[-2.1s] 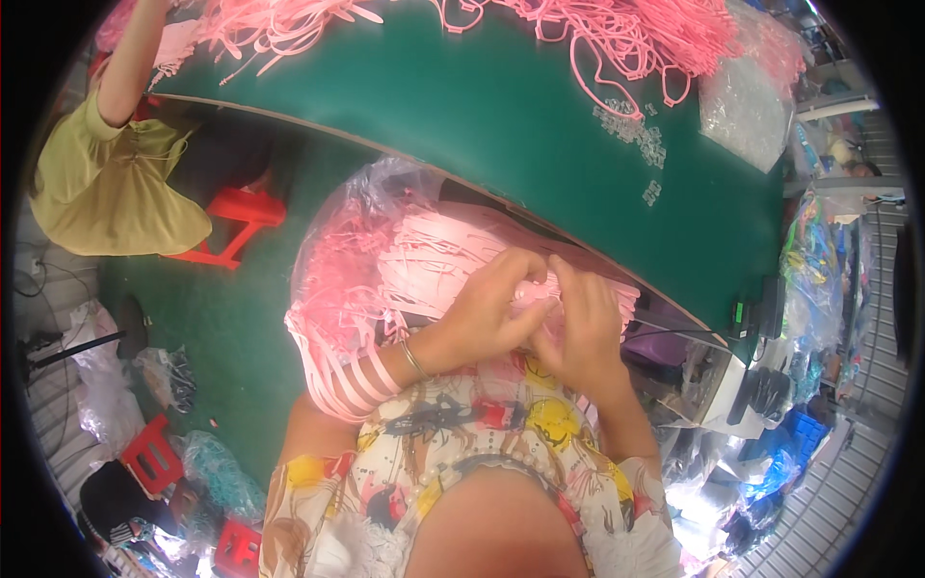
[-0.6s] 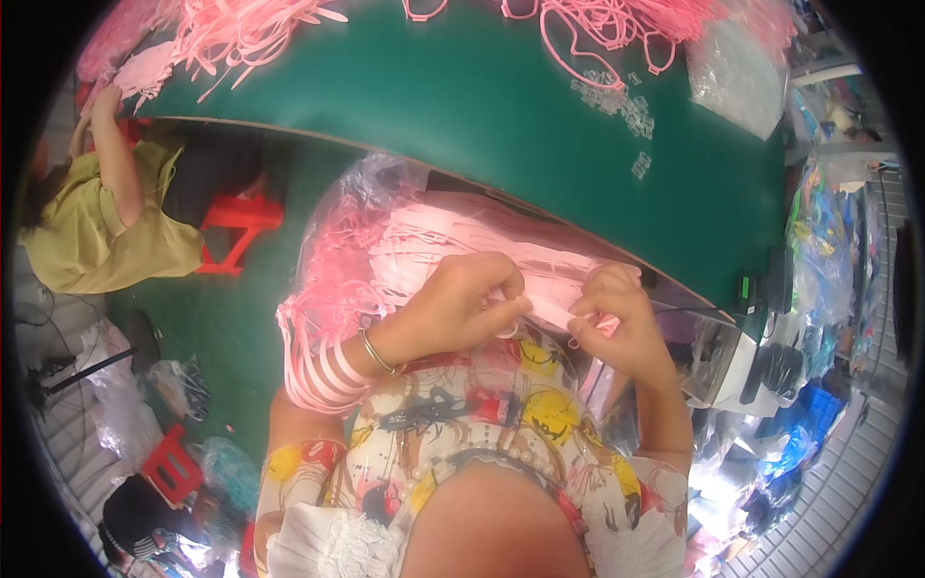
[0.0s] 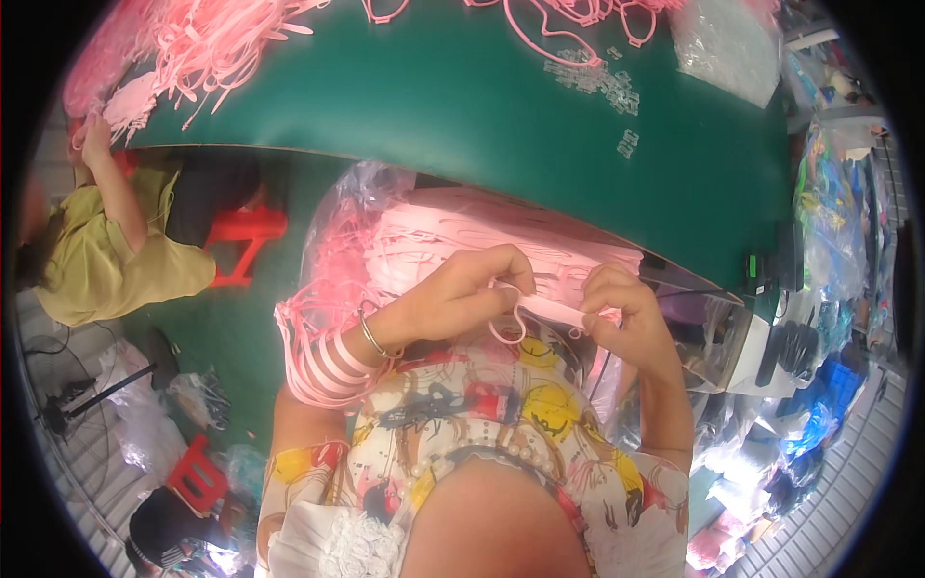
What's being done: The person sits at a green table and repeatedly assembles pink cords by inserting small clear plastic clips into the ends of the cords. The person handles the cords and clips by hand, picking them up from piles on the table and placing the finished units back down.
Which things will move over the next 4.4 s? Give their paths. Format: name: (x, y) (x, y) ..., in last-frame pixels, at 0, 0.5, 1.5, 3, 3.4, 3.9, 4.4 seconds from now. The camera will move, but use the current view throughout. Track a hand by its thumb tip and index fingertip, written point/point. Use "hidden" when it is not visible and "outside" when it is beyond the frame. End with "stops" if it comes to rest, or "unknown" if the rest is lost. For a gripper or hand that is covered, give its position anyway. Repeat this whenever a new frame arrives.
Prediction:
pink cord: (549, 309) (559, 304) (577, 311) (556, 328) (558, 314) (559, 303) (553, 299)
small clear plastic clip: (624, 150) (625, 151) (581, 294) (558, 314) (556, 313) (551, 301) (547, 298)
left hand: (513, 296)/(523, 291) (617, 163)/(620, 145) (570, 291)/(580, 288) (547, 338)/(550, 345) (546, 313)/(547, 329) (540, 300)/(551, 304) (536, 297)/(542, 297)
right hand: (585, 322)/(588, 319) (587, 316)/(589, 315) (587, 317)/(590, 315) (564, 322)/(568, 320) (558, 316)/(565, 310) (542, 321)/(547, 289) (544, 309)/(548, 288)

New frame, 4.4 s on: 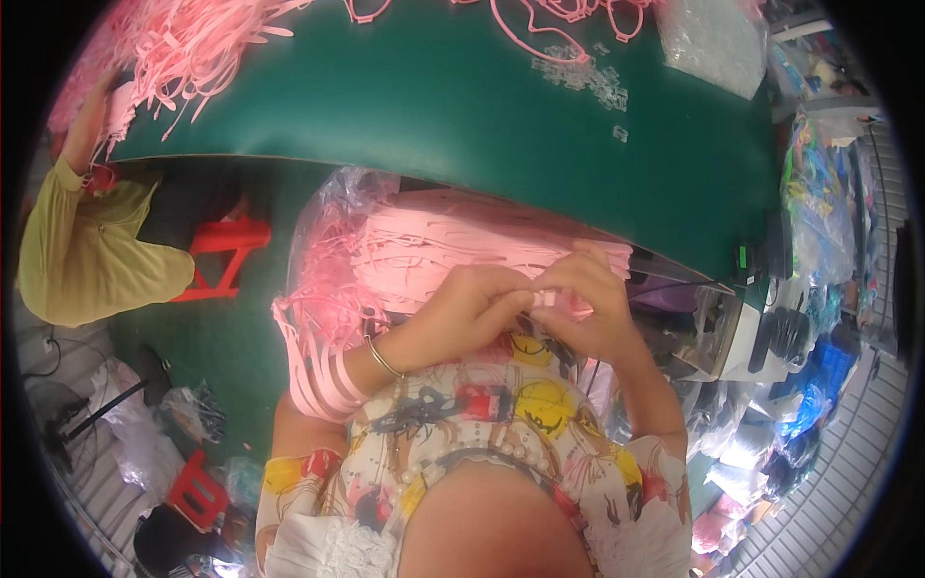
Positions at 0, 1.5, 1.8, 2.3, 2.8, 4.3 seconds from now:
pink cord: (546, 299) (479, 250) (404, 244) (370, 335) hidden hidden
pink cord: (532, 49) (532, 49) (532, 49) (532, 49) (552, 49) (572, 328)
small clear plastic clip: (541, 299) (476, 249) (390, 191) hidden hidden hidden
left hand: (530, 299)/(534, 298) (462, 267)/(463, 256) (394, 221)/(410, 197) (553, 365)/(566, 355) (531, 271)/(549, 250) (539, 328)/(544, 320)
right hand: (537, 309)/(540, 289) (504, 266)/(498, 240) (417, 330)/(409, 320) (485, 90)/(465, 76) (606, 80)/(602, 65) (616, 361)/(604, 354)

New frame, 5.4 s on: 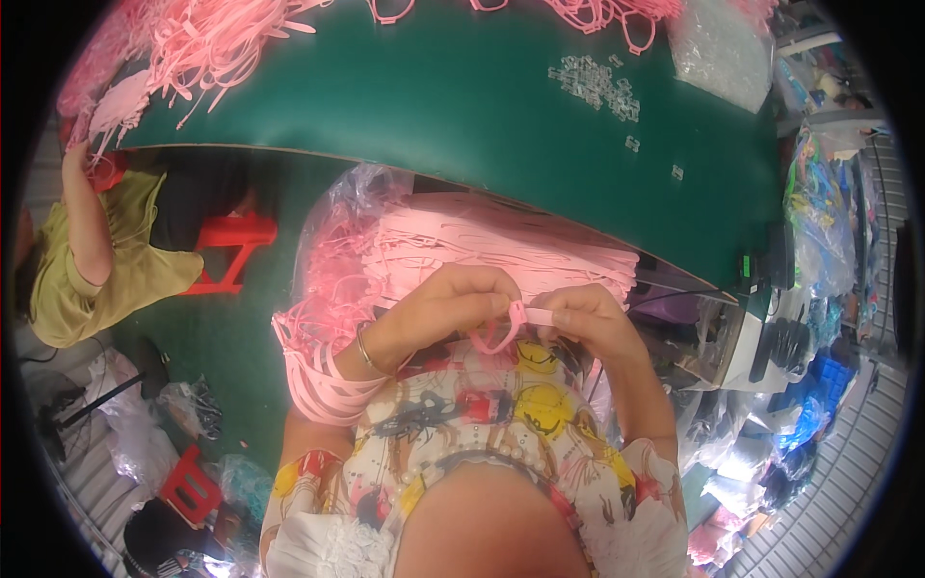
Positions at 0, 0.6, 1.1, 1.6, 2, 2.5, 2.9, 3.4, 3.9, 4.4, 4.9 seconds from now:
pink cord: (517, 318) (529, 308) (514, 293) (532, 312) (531, 313) (535, 310) (545, 325) (530, 314) (521, 311) (503, 313) (502, 315)
small clear plastic clip: (676, 172) (676, 172) (676, 172) (676, 172) (676, 172) (676, 172) (676, 170) (631, 212) (521, 292) (501, 305) (505, 311)
left hand: (506, 305)/(514, 316) (510, 293)/(505, 299) (479, 285)/(481, 298) (473, 321)/(474, 323) (472, 323)/(464, 329) (476, 325)/(466, 328) (497, 331)/(491, 337) (496, 326)/(488, 334) (502, 323)/(496, 327) (486, 319)/(487, 322) (487, 321)/(490, 324)
right hand: (553, 313)/(538, 327) (531, 309)/(539, 298) (535, 288)/(536, 297) (554, 298)/(542, 291) (548, 296)/(539, 286) (546, 291)/(537, 279) (684, 171)/(688, 160) (627, 223)/(639, 206) (536, 292)/(534, 281) (516, 311)/(513, 297) (519, 314)/(511, 306)

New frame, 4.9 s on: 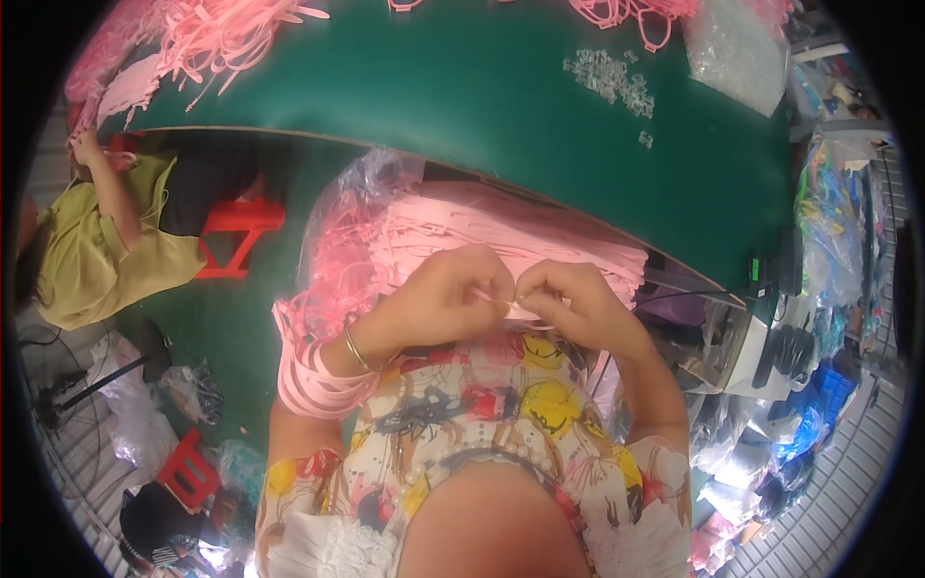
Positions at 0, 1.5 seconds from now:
pink cord: (512, 305) (519, 282)
small clear plastic clip: (513, 302) (521, 274)
left hand: (495, 311)/(498, 315) (512, 290)/(519, 262)
right hand: (527, 306)/(520, 297) (528, 281)/(526, 278)

